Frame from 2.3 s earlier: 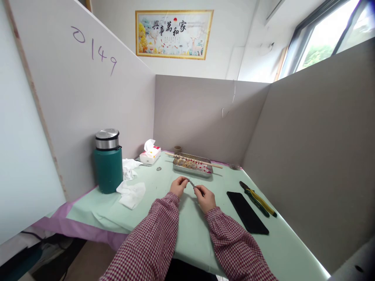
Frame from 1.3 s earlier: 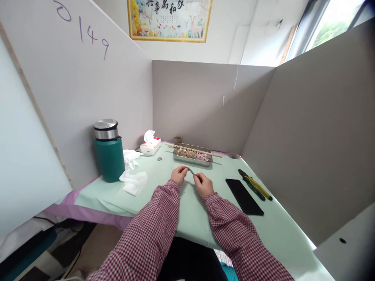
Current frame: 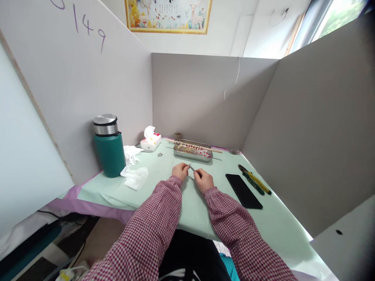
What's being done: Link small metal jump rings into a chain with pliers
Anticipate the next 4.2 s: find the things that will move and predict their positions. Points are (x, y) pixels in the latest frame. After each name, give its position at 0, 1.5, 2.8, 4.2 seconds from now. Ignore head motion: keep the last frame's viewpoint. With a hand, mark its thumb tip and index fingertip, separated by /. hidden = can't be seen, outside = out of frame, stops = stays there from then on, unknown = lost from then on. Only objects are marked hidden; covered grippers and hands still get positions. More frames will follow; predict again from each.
small black-handled pliers: (195, 171) (195, 171) (196, 170) (203, 176)

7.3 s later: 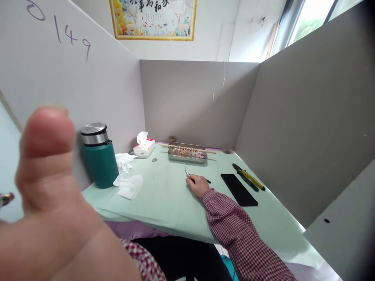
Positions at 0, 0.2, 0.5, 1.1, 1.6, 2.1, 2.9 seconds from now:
small beaded jump ring chain: hidden hidden hidden (188, 148) (186, 169) (181, 166) (182, 169)
right hand: (187, 179)/(188, 183) (187, 179)/(188, 183) (188, 179)/(188, 183) (189, 177)/(188, 182) (186, 180)/(186, 185) (188, 176)/(188, 181) (226, 184)/(240, 181)

